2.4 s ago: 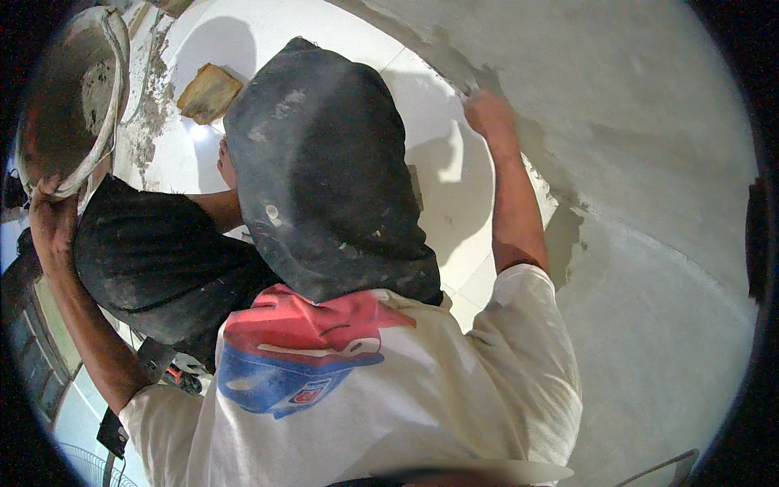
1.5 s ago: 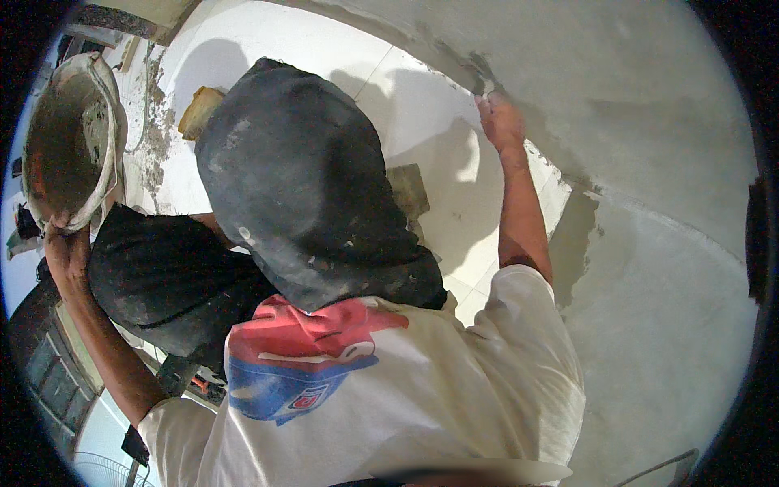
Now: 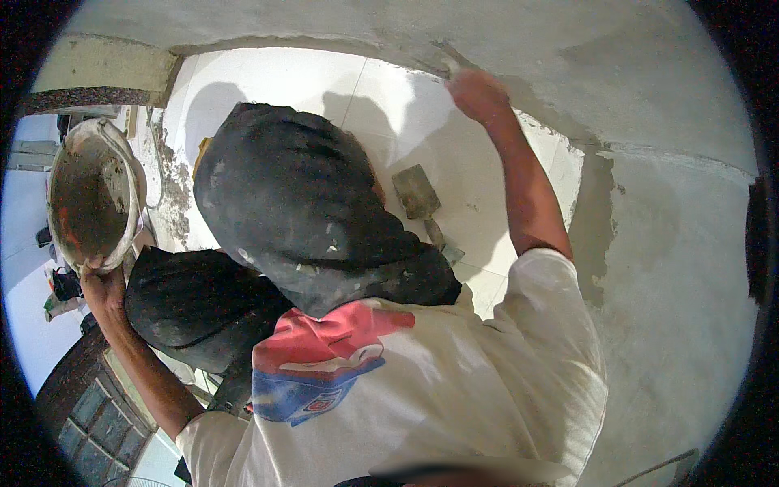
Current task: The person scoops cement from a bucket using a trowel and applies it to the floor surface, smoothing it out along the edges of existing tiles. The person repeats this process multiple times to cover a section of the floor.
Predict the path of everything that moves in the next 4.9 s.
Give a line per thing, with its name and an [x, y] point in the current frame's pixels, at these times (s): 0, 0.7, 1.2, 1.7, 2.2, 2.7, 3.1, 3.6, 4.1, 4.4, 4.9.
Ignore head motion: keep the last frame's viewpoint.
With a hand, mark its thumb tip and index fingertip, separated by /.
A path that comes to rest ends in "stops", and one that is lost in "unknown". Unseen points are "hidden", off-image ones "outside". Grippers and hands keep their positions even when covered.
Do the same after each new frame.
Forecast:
cement-crusted plastic bucket: [95, 195] [94, 195] [98, 204] [103, 200] [97, 207] [94, 210] [93, 214] [95, 204] [93, 208] [94, 197] [110, 166]
pointed metal trowel: [448, 61] [428, 60] [467, 82] [458, 70] [434, 83] [455, 71] [424, 75] [433, 75] [465, 85] [472, 82] [486, 36]
left hand: [100, 260]/[92, 236] [103, 260]/[95, 237] [105, 269]/[98, 250] [104, 268]/[101, 259] [100, 272]/[97, 256] [98, 273]/[93, 254] [101, 274]/[92, 256] [99, 265]/[95, 249] [97, 269]/[91, 246] [93, 257]/[91, 237] [103, 233]/[101, 220]
right hand: [451, 85]/[459, 83] [434, 78]/[438, 78] [476, 96]/[480, 93] [478, 87]/[481, 86] [446, 103]/[458, 100] [451, 92]/[460, 88] [426, 88]/[435, 81] [432, 92]/[442, 93] [467, 104]/[475, 104] [481, 108]/[485, 101] [508, 79]/[509, 62]

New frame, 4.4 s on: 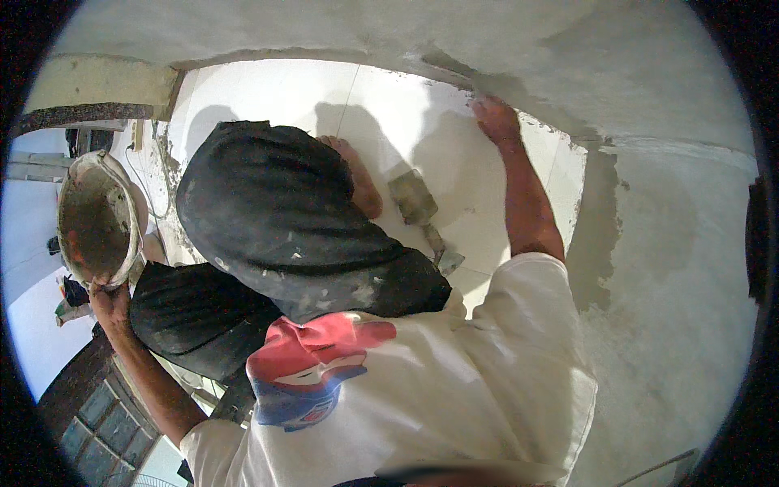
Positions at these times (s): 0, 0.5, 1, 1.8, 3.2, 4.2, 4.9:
cement-crusted plastic bucket: [100, 219] [112, 192] [188, 144] [203, 151] [224, 134] [200, 168] [208, 170]
pointed metal trowel: [460, 80] [460, 31] [187, 138] [209, 170] hidden [298, 87] [405, 75]
left hand: [102, 275]/[99, 257] [109, 253]/[107, 242] [177, 179]/[175, 174] [201, 186]/[199, 177] [236, 151]/[211, 138] [203, 204]/[204, 196] [196, 195]/[197, 197]
right hand: [472, 107]/[476, 99] [485, 74]/[488, 56] [202, 111]/[207, 105] [222, 150]/[222, 147] [239, 133]/[247, 130] [321, 126]/[327, 114] [419, 109]/[432, 100]

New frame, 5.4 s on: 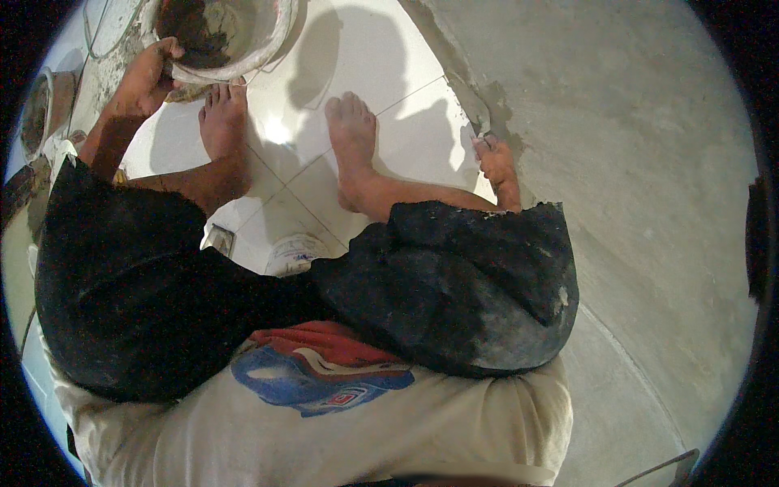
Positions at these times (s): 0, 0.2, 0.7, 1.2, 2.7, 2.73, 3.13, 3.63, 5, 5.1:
cement-crusted plastic bucket: [223, 27] [220, 28] [221, 27] [223, 26] [230, 29] [231, 29] [239, 20] [229, 22] [246, 3] [248, 0]
pointed metal trowel: [477, 114] [480, 119] [469, 115] [463, 103] [485, 133] [485, 137] [489, 136] [476, 107] [483, 52] outside
left hand: [180, 48]/[178, 51] [180, 46]/[175, 51] [179, 47]/[179, 50] [179, 49]/[178, 50] [197, 44]/[213, 47] [196, 46]/[212, 49] [205, 41]/[218, 47] [198, 43]/[211, 48] [210, 69]/[209, 55] [206, 67]/[208, 57]
right hand: [475, 139]/[478, 146] [481, 148]/[484, 152] [463, 142]/[471, 146] [456, 132]/[464, 134] [482, 152]/[478, 162] [483, 152]/[479, 163] [477, 149]/[477, 160] [471, 141]/[476, 145] [484, 100]/[495, 81] [436, 53]/[441, 27]

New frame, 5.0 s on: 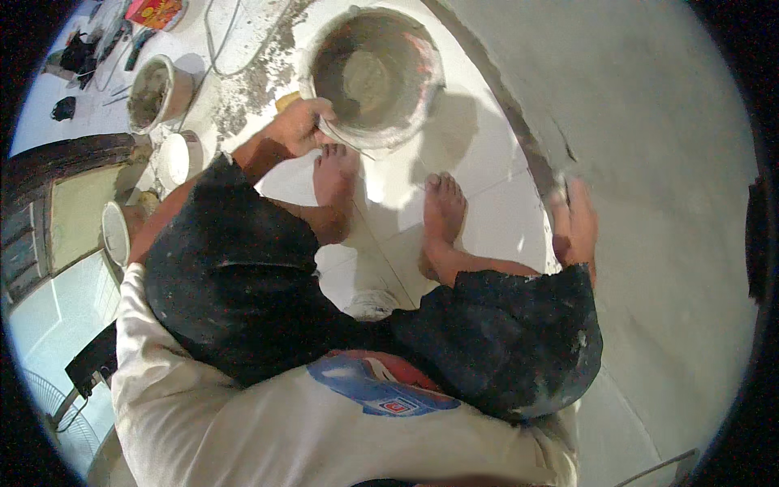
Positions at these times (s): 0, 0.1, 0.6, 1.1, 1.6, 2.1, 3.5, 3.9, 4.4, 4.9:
cement-crusted plastic bucket: [370, 78] [371, 75] [384, 71] [385, 79] [393, 84] [394, 83] [370, 79] [351, 74] [357, 79] [363, 84]
pointed metal trowel: [557, 151] [482, 82] [379, 87] [379, 96] [385, 105] [400, 84] [415, 106] [522, 184] [543, 183] [540, 182]
left hand: [334, 128]/[335, 115] [332, 125]/[334, 117] [345, 110]/[352, 102] [349, 131]/[348, 118] [356, 118]/[352, 94] [361, 114]/[363, 103] [327, 135]/[328, 119] [316, 127]/[315, 112] [307, 126]/[314, 114] [323, 115]/[320, 116]
right hand: [555, 196]/[565, 178] [519, 154]/[524, 129] [408, 108]/[413, 108] [411, 115]/[416, 112] [419, 116]/[422, 114] [428, 108]/[431, 107] [441, 159]/[442, 140] [515, 224]/[526, 219] [528, 217]/[539, 216] [534, 216]/[543, 219]

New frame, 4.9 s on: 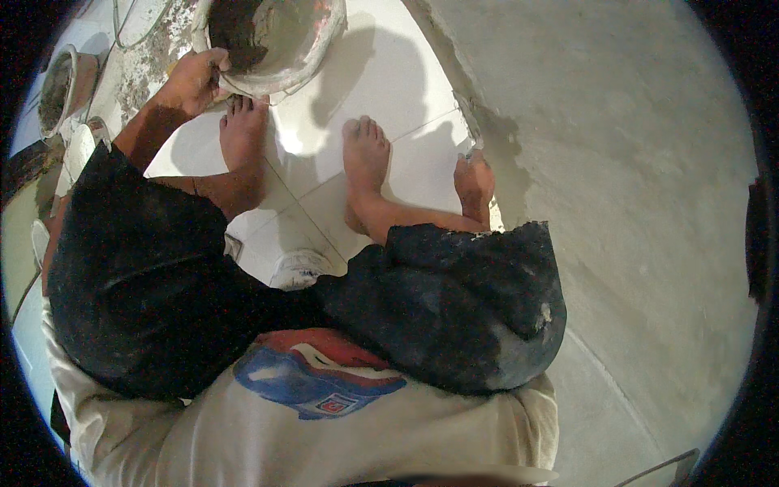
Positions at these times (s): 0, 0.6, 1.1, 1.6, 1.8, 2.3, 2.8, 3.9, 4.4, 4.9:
cement-crusted plastic bucket: [268, 32] [263, 31] [206, 12] hidden hidden hidden outside hidden outside outside
pointed metal trowel: [470, 124] [493, 136] [500, 138] [463, 120] [476, 126] [480, 132] [577, 144] hidden outside [352, 12]
left hand: [222, 72]/[219, 74] [221, 66]/[221, 65] [172, 40]/[173, 29] unknown
right hand: [464, 159]/[474, 161] [484, 168]/[490, 174] [484, 174]/[490, 172] [453, 150]/[462, 147] [464, 157]/[473, 158] [472, 160]/[481, 159] [533, 213]/[549, 187] unknown

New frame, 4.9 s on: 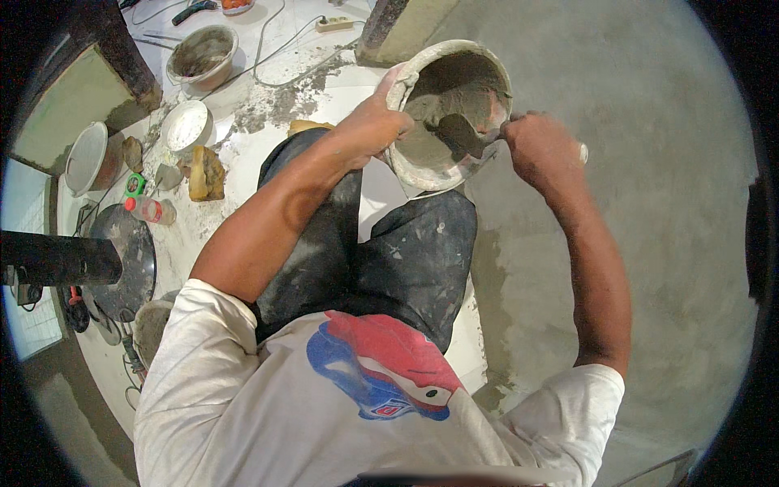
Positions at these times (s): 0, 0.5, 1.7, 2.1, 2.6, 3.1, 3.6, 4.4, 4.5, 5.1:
cement-crusted plastic bucket: [447, 116] [448, 117] [441, 109] [430, 93] [371, 75] [327, 53] [328, 50] [331, 47] [332, 41] [328, 39]
pointed metal trowel: [463, 136] [449, 133] [432, 122] [461, 128] [495, 263] [467, 252] [476, 251] [469, 247] [471, 249] [478, 267]
left hand: [409, 127]/[399, 74] [406, 128]/[399, 77] [395, 129]/[403, 103] [380, 116]/[384, 110] [332, 75]/[332, 77] [271, 58]/[272, 60] [271, 55]/[273, 55] [282, 57]/[286, 54] [279, 56]/[283, 53] [273, 56]/[277, 53]
right hand: [520, 140]/[521, 141] [497, 136]/[501, 139] [464, 134]/[464, 128] [485, 195]/[485, 183] [484, 299]/[492, 293] [462, 271]/[468, 270] [476, 272]/[479, 276] [461, 268]/[465, 273] [463, 269]/[467, 273] [472, 288]/[478, 289]

